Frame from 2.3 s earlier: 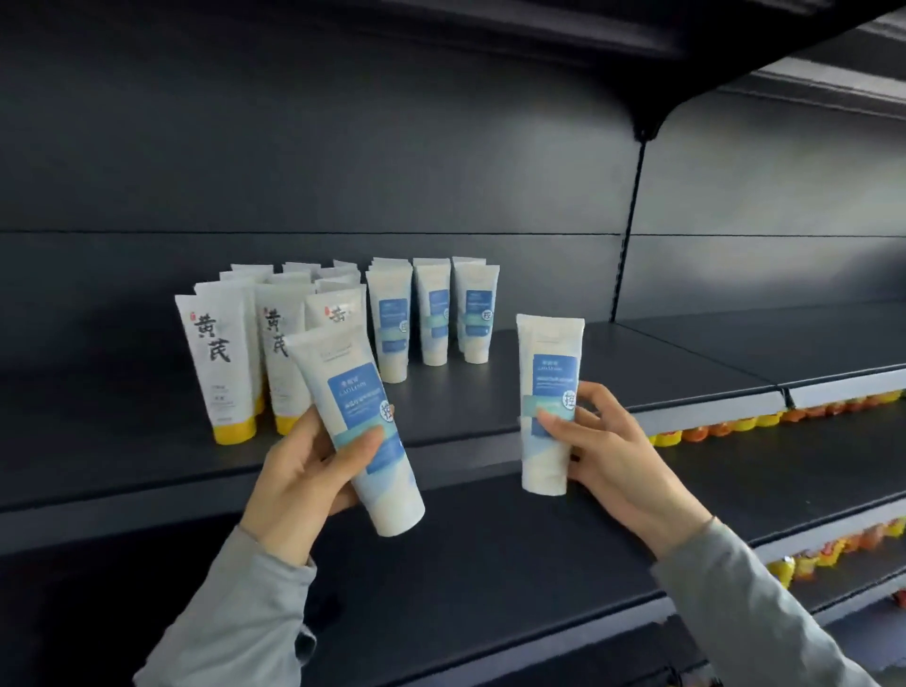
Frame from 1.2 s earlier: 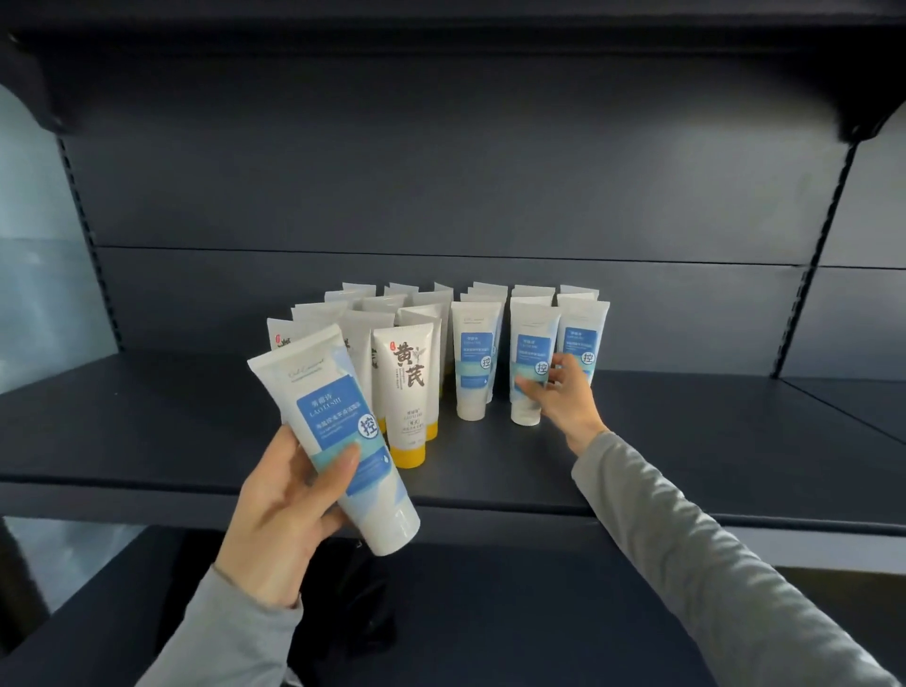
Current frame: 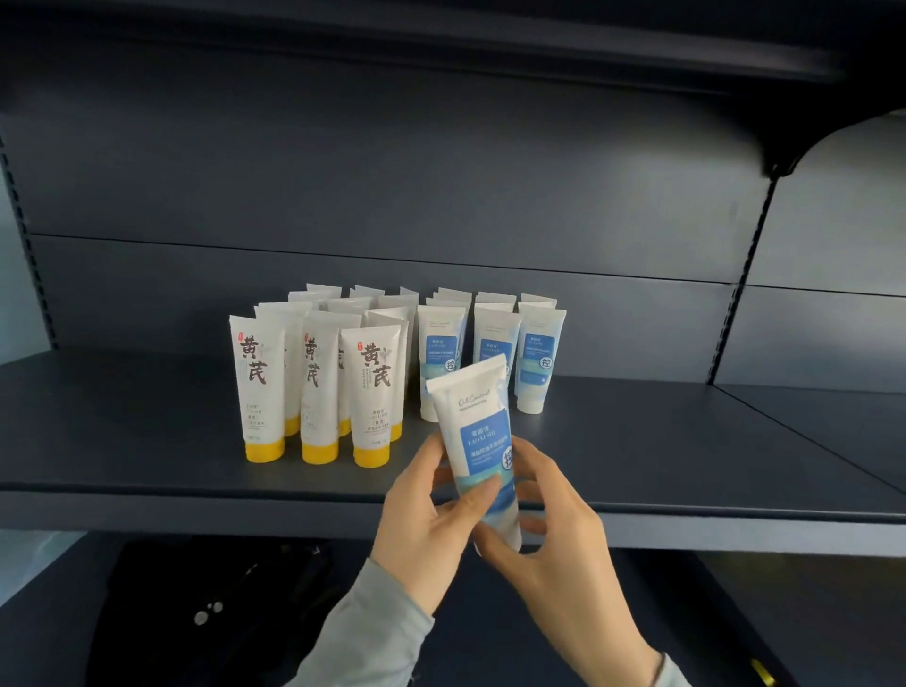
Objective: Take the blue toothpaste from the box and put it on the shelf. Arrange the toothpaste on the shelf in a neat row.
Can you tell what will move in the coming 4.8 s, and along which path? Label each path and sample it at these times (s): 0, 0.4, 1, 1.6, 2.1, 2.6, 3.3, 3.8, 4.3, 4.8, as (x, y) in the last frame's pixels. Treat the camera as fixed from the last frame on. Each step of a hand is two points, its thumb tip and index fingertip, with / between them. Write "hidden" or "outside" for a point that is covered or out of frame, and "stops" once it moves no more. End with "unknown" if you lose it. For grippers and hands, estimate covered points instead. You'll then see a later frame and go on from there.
white tube with blue label: (480, 450) (532, 381) (542, 369) (544, 369) (532, 383) stops
left hand: (501, 478)/(485, 428) (378, 504)/(354, 426) (288, 502)/(259, 430) (248, 491)/(228, 417) unknown
right hand: (461, 526)/(492, 443) (507, 420)/(540, 370) (518, 397)/(548, 369) (521, 395)/(553, 372) (589, 219)/(610, 208) (557, 22)/(555, 14) (358, 229)/(361, 233) (365, 287)/(376, 292) (378, 295)/(381, 294) (379, 295)/(380, 294)

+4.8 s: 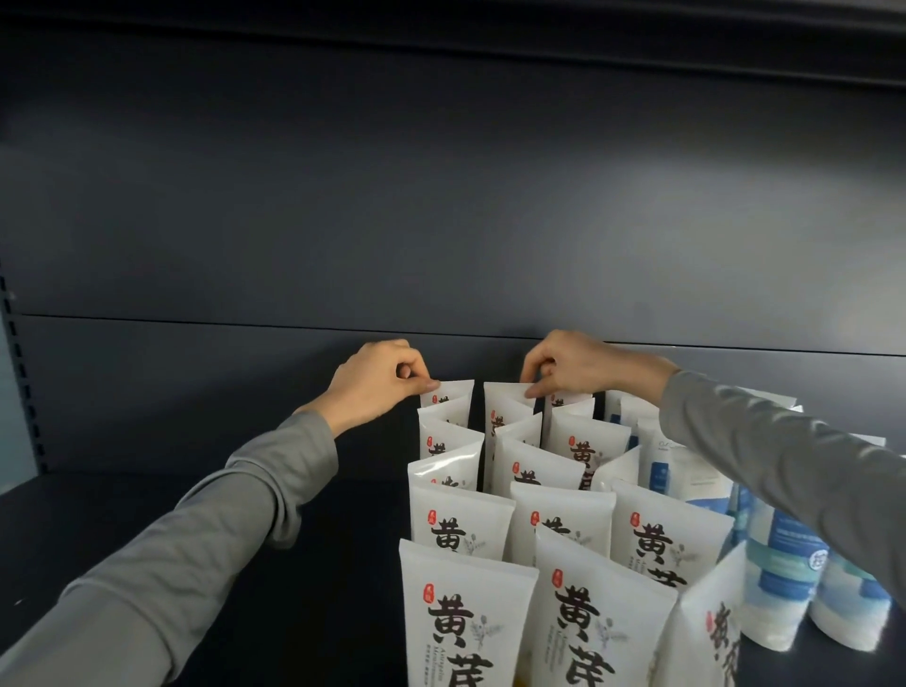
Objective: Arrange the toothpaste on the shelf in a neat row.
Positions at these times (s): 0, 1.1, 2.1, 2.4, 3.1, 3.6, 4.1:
left hand: (437, 381)/(426, 386) (441, 387)/(442, 384) (441, 379)/(442, 380) (450, 362)/(453, 358) (447, 415)/(440, 415) (449, 398)/(439, 400) (451, 394)/(447, 392)
right hand: (522, 392)/(519, 388) (572, 392)/(574, 393) (572, 386)/(574, 388) (564, 375)/(567, 379) (508, 398)/(521, 405) (514, 403)/(517, 397) (518, 397)/(524, 395)

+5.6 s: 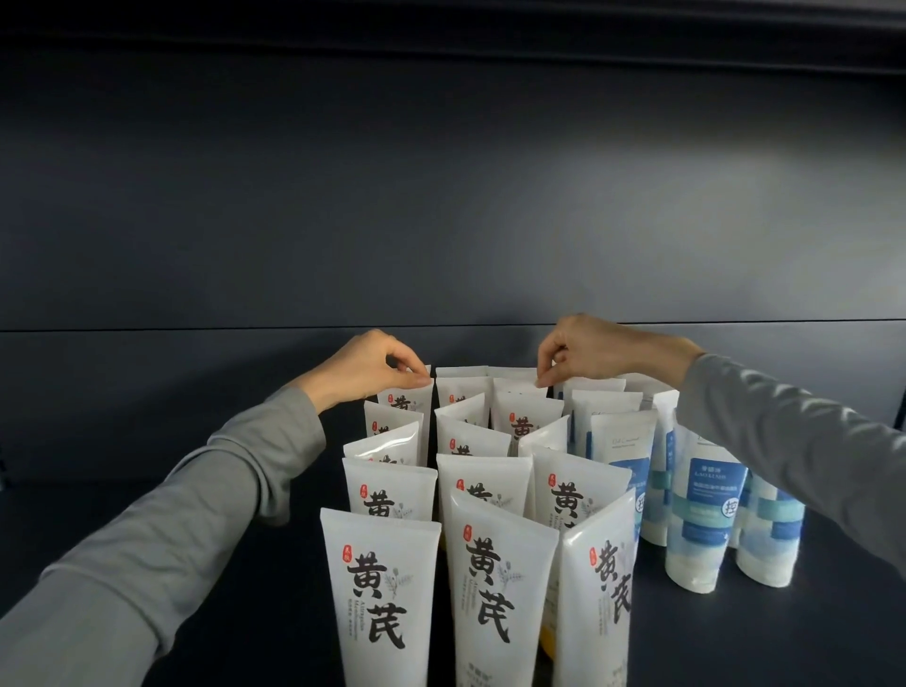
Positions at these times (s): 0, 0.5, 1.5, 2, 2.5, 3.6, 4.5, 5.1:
left hand: (430, 379)/(432, 375) (436, 378)/(439, 373) (394, 369)/(395, 366) (392, 368)/(395, 364) (402, 366)/(405, 366) (385, 398)/(387, 395) (420, 385)/(419, 376) (457, 397)/(456, 393)
right hand: (533, 383)/(538, 386) (534, 381)/(540, 384) (519, 374)/(526, 372) (516, 372)/(522, 371) (504, 351)/(512, 356) (464, 400)/(481, 401) (503, 399)/(514, 401) (517, 404)/(537, 397)

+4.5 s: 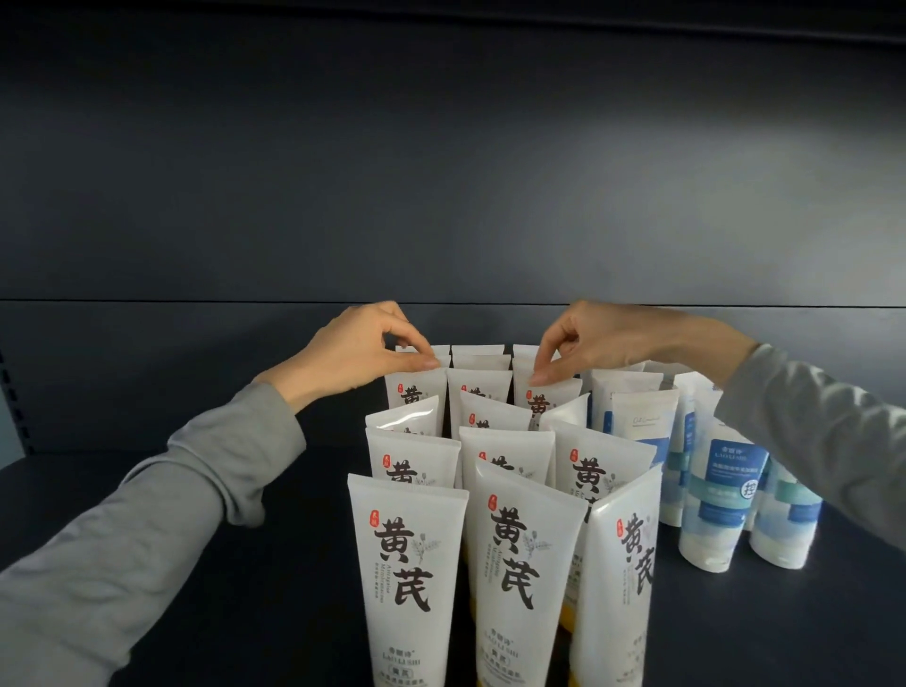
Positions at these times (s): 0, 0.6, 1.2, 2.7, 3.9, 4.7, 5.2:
left hand: (438, 362)/(437, 353) (475, 375)/(473, 370) (476, 372)/(471, 368) (402, 382)/(396, 384) (401, 379)/(407, 380) (459, 386)/(460, 382) (456, 384)/(454, 385)
right hand: (521, 377)/(532, 379) (534, 383)/(555, 377) (533, 380)/(552, 375) (476, 392)/(494, 389) (567, 403)/(561, 407) (550, 397)/(571, 399) (552, 392)/(573, 394)

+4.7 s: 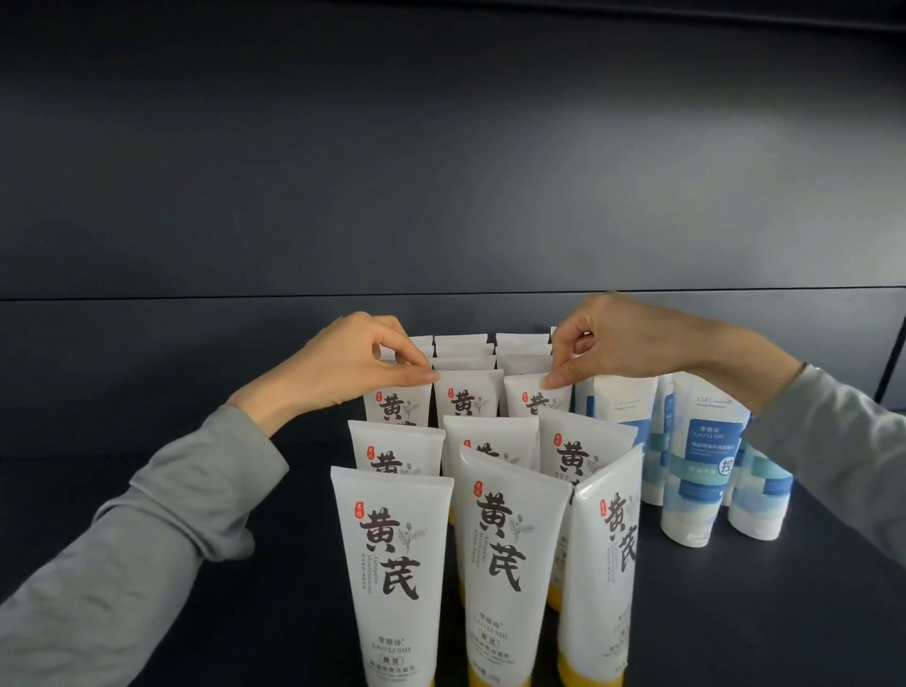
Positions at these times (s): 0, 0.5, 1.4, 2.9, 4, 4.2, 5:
white tube with yellow cap: (491, 438) (491, 438) (491, 438) (470, 424) (482, 429) stops
white tube with yellow cap: (582, 445) (582, 445) (582, 445) (582, 445) (581, 444) (574, 439) (559, 431)
left hand: (442, 375)/(443, 372) (439, 373)/(438, 375) (398, 403)/(409, 403) (381, 397)/(380, 394) (468, 392)/(468, 387) (473, 389)/(458, 389) (468, 391)/(457, 389)
right hand: (534, 384)/(554, 385) (536, 379)/(556, 380) (505, 349)/(516, 361) (462, 404)/(488, 399) (556, 433)/(576, 431) (549, 424)/(585, 415) (537, 403)/(560, 394)

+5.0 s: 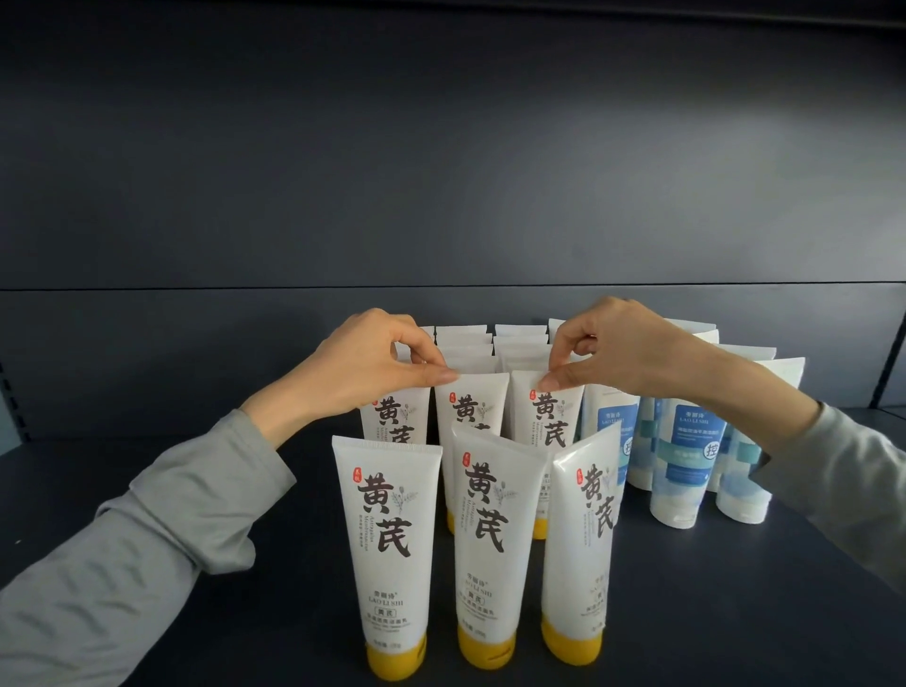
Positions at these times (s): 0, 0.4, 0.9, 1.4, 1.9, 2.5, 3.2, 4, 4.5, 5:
white tube with yellow cap: (391, 551) (391, 551) (392, 552) (395, 521) (394, 485) stops
white tube with yellow cap: (494, 543) (494, 543) (494, 541) (488, 524) (474, 483) stops
white tube with yellow cap: (579, 543) (579, 543) (579, 543) (579, 543) (579, 543) (579, 543) (579, 543) (572, 514) (560, 483) (562, 484)
white tube with yellow cap: (545, 411) (539, 453) stops
left hand: (462, 374)/(453, 374) (425, 340)/(423, 343) (368, 459)/(373, 451) (380, 433)/(376, 430) (380, 404)/(374, 405) (378, 408)/(382, 406) (413, 411)/(413, 408) (470, 401)/(465, 403) (453, 404)/(456, 398) (500, 400)/(484, 401)
right hand: (528, 387)/(549, 379) (538, 354)/(556, 361) (491, 451)/(485, 458) (468, 429)/(492, 436) (466, 403)/(480, 405) (472, 401)/(490, 406) (584, 426)/(579, 432) (585, 434)/(602, 431) (569, 402)/(579, 407) (574, 404)/(578, 404)

